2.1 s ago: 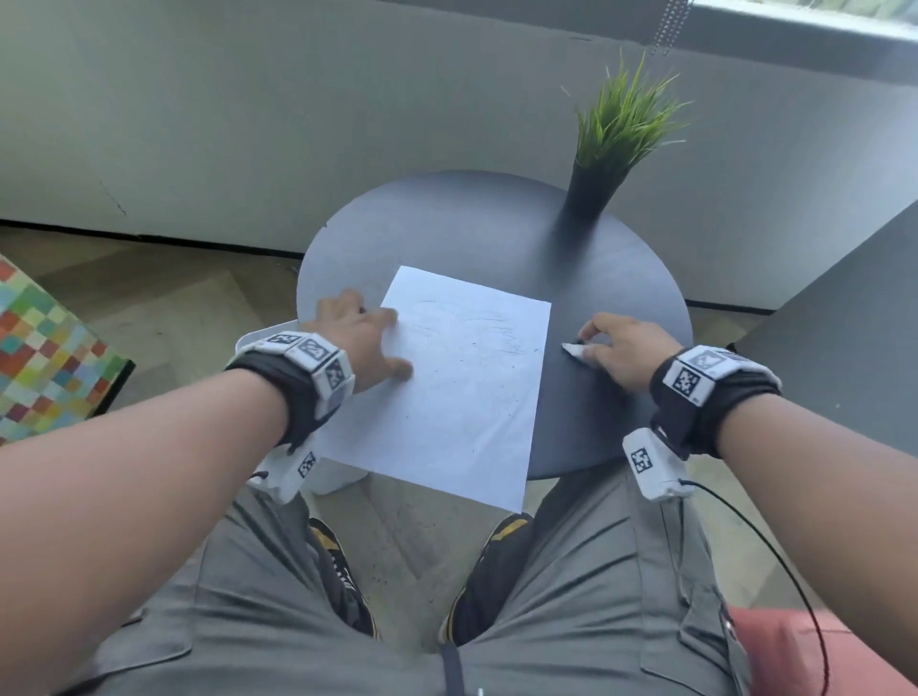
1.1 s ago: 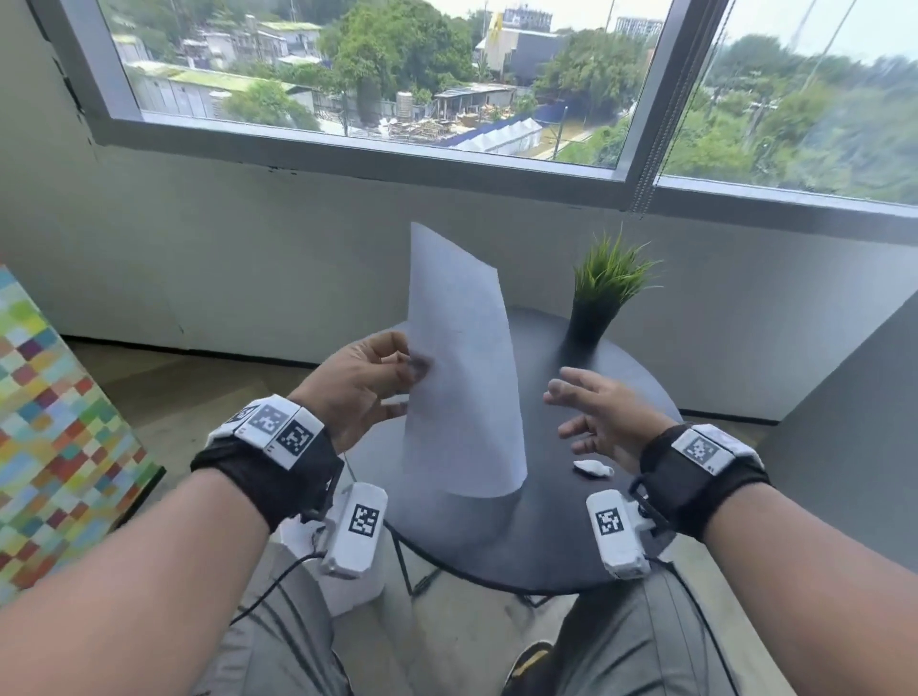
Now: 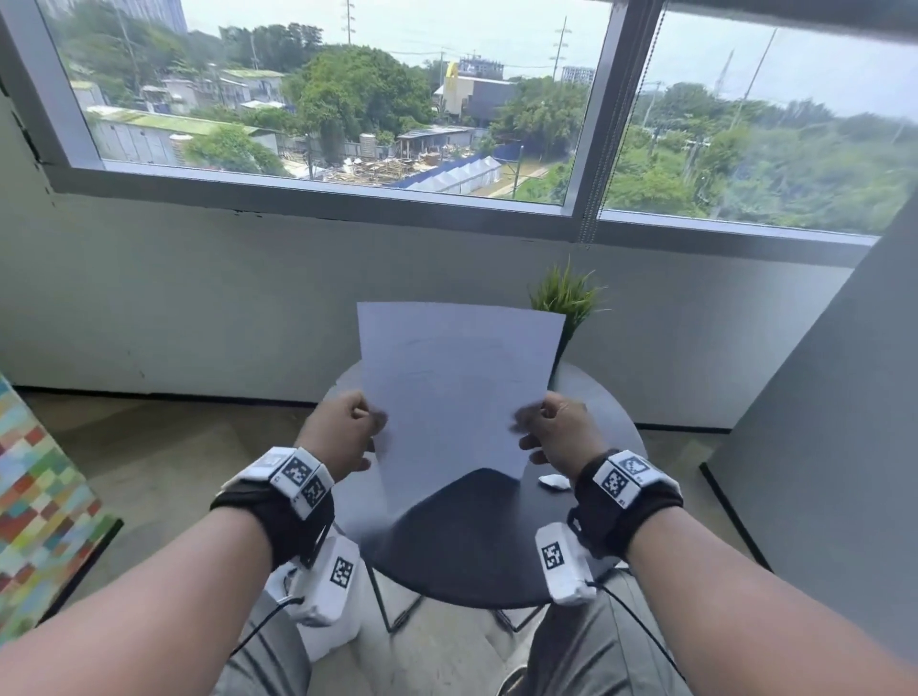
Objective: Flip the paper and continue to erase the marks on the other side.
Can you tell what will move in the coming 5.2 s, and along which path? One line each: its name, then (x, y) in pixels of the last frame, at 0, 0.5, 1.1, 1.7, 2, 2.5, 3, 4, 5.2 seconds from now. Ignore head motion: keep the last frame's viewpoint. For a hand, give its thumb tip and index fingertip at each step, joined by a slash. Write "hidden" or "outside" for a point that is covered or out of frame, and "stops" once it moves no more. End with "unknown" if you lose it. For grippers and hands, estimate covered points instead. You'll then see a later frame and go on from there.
white paper sheet: (453, 400) (447, 426) (457, 479) (460, 484) (448, 495) (442, 490) (447, 487) (453, 486) (475, 508)
small white eraser: (554, 482) (554, 482) (552, 480) (483, 489) (479, 492) (473, 498) (467, 494) (485, 512) (433, 501)
left hand: (382, 416)/(380, 422) (366, 449)/(372, 447) (405, 495)/(397, 420) (444, 572)/(442, 474) (448, 589)/(445, 483) (447, 561)/(430, 487) (455, 579)/(455, 480) (453, 549)/(426, 462) (442, 568)/(414, 466)
right hand: (523, 411)/(518, 416) (538, 448)/(539, 435) (556, 477)/(569, 479) (486, 480)/(493, 477) (483, 507)/(487, 500) (466, 492)/(476, 489) (465, 496)/(473, 492) (481, 509)/(494, 510) (435, 497)/(438, 491)

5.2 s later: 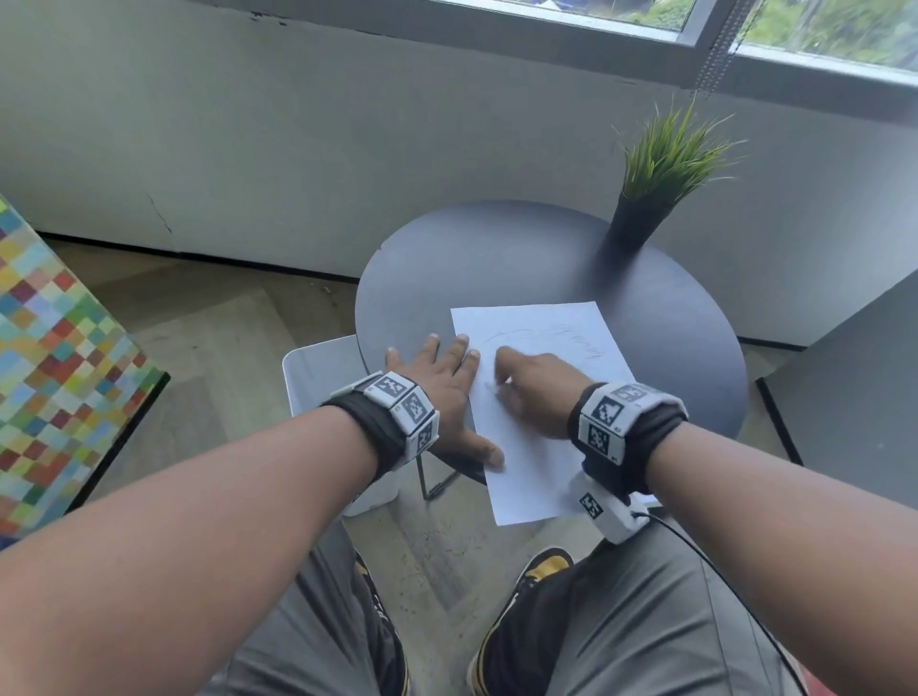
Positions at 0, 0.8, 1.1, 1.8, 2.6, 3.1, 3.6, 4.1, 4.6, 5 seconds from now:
white paper sheet: (548, 399) (554, 408) (565, 421) (569, 436) stops
small white eraser: (499, 387) (528, 399) (525, 399) (507, 362) (515, 361) (521, 357) (527, 353) (513, 361) (518, 372) (526, 373)
left hand: (508, 459)/(475, 347) (507, 417)/(476, 343) (511, 444)/(483, 337) (518, 462)/(490, 349) (518, 462)/(492, 350) (517, 463)/(496, 350) (520, 462)/(493, 350) (524, 462)/(495, 349) (519, 464)/(508, 350) (533, 463)/(509, 350)
right hand: (501, 383)/(504, 377) (525, 393)/(537, 390) (523, 395)/(534, 389) (509, 359)/(517, 354) (515, 355)/(527, 353) (501, 388)/(509, 385) (528, 348)/(540, 346) (517, 355)/(532, 352) (516, 365)/(535, 365) (524, 366)/(538, 366)

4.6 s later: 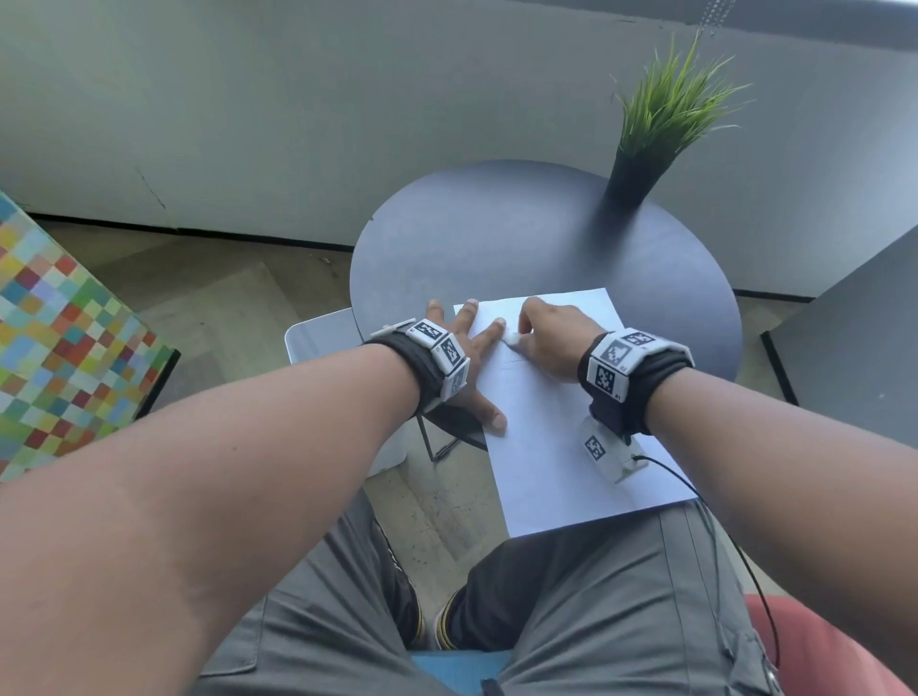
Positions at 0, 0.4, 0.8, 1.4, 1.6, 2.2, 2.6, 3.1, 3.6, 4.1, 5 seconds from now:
white paper sheet: (561, 397) (561, 397) (561, 397) (561, 397) (561, 397) (561, 397) (561, 397) (556, 403) (528, 422) (524, 423) (515, 426)
small white eraser: (512, 340) (519, 341) (501, 367) (521, 357) (533, 346) (529, 358) (541, 342) (549, 344) (527, 348) (521, 361) (511, 386)
left hand: (512, 429)/(502, 318) (525, 428)/(503, 318) (525, 428)/(504, 319) (524, 431)/(511, 321) (522, 428)/(512, 320) (520, 428)/(515, 321) (520, 428)/(514, 320) (508, 432)/(514, 324) (508, 433)/(506, 326) (496, 435)/(511, 329) (485, 435)/(513, 332)
right hand: (509, 333)/(528, 333) (517, 334)/(531, 334) (505, 362)/(503, 352) (523, 350)/(528, 343) (532, 344)/(545, 341) (529, 353)/(536, 347) (543, 339)/(559, 339) (546, 340)/(558, 339) (525, 343)/(532, 340) (504, 396)/(497, 390) (521, 383)/(521, 384)

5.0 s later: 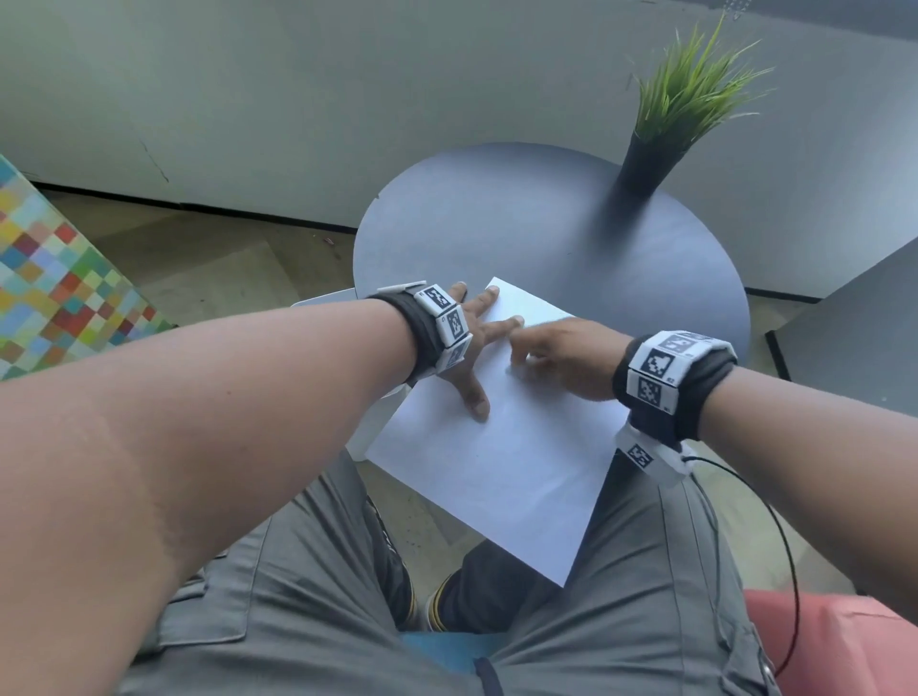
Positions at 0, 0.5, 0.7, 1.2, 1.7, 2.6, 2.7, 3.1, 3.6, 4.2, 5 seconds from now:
white paper sheet: (516, 410) (514, 408) (514, 408) (519, 407) (512, 400) (484, 397) stops
small white eraser: (514, 370) (529, 342) (510, 386) (531, 352) (552, 356) (500, 377) (503, 375) (524, 358) (512, 391) (508, 413) (533, 363)
left hand: (485, 419)/(518, 317) (485, 418)/(525, 319) (486, 419)/(523, 315) (490, 419)/(521, 313) (486, 405)/(502, 329) (508, 429)/(513, 318) stops
right hand: (524, 368)/(523, 369) (537, 342)/(528, 341) (525, 384)/(518, 384) (531, 346)/(540, 343) (549, 354)/(564, 352) (516, 375)/(504, 366) (518, 375)/(503, 365) (533, 354)/(533, 348) (525, 390)/(520, 382) (518, 408)/(514, 403) (539, 360)/(545, 357)

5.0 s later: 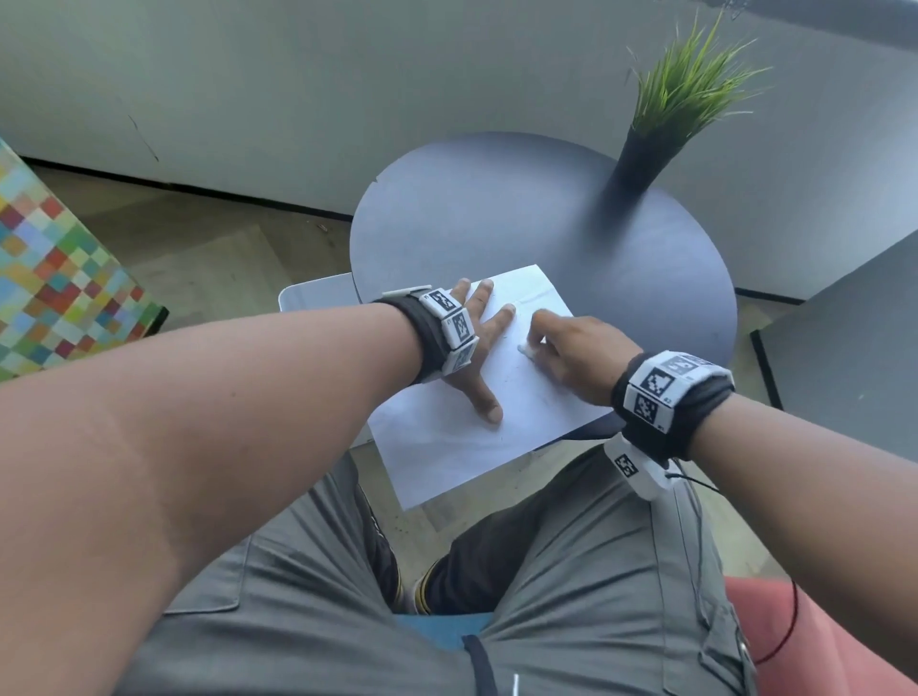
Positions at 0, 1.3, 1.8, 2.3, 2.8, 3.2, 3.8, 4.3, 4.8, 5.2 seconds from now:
white paper sheet: (479, 380) (478, 344) stops
small white eraser: (526, 349) (515, 405) (516, 386) (528, 380) (523, 412) (538, 362) (543, 348) (525, 395) (540, 387) (535, 403)
left hand: (499, 419)/(506, 300) (497, 412)/(522, 308) (492, 416)/(520, 310) (510, 420)/(524, 308) (512, 425)/(520, 306) (512, 424)/(521, 306) (510, 423)/(532, 311) (510, 426)/(539, 314) stops
right hand: (532, 346)/(538, 343) (528, 396)/(524, 396) (530, 381)/(525, 379) (538, 378)/(533, 373) (536, 408)/(536, 403) (542, 360)/(552, 356) (552, 344)/(554, 339) (540, 388)/(528, 384) (555, 385)/(545, 380) (552, 398)/(544, 394)

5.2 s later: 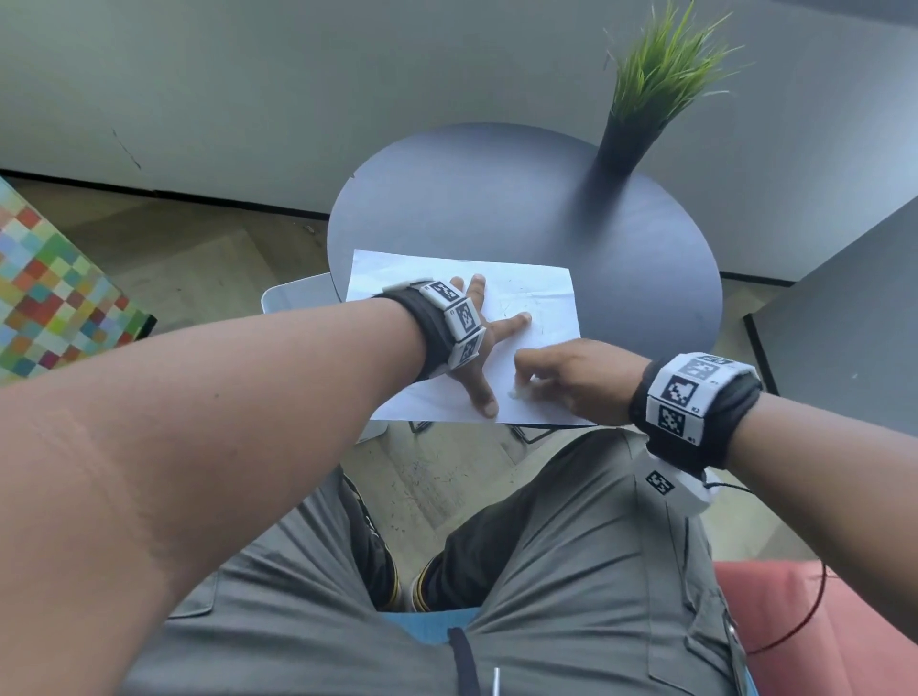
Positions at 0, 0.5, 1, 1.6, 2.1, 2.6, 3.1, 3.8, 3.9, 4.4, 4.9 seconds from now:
white paper sheet: (462, 334) (462, 334) (457, 336) (467, 318) (467, 315) (464, 316) (464, 316) (464, 316) (464, 316) (464, 316) (459, 334)
small white eraser: (518, 393) (521, 347) (512, 399) (545, 334) (524, 334) (490, 395) (512, 368) (501, 403) (524, 364) (507, 379) (521, 370)
left hand: (497, 417)/(527, 306) (494, 417)/(524, 308) (478, 421)/(520, 320) (490, 385)/(503, 310) (498, 405)/(502, 306) (493, 408)/(500, 305) (491, 410)/(499, 305) (490, 413)/(496, 306) (489, 410)/(499, 305) (489, 410)/(501, 305) (484, 402)/(498, 328)
right hand: (535, 387)/(526, 384) (529, 343)/(532, 338) (525, 393)/(514, 388) (541, 330)/(550, 328) (525, 330)/(530, 331) (506, 392)/(495, 393) (522, 365)/(519, 363) (525, 399)/(517, 399) (537, 364)/(532, 362) (522, 384)/(524, 378) (526, 375)/(532, 365)

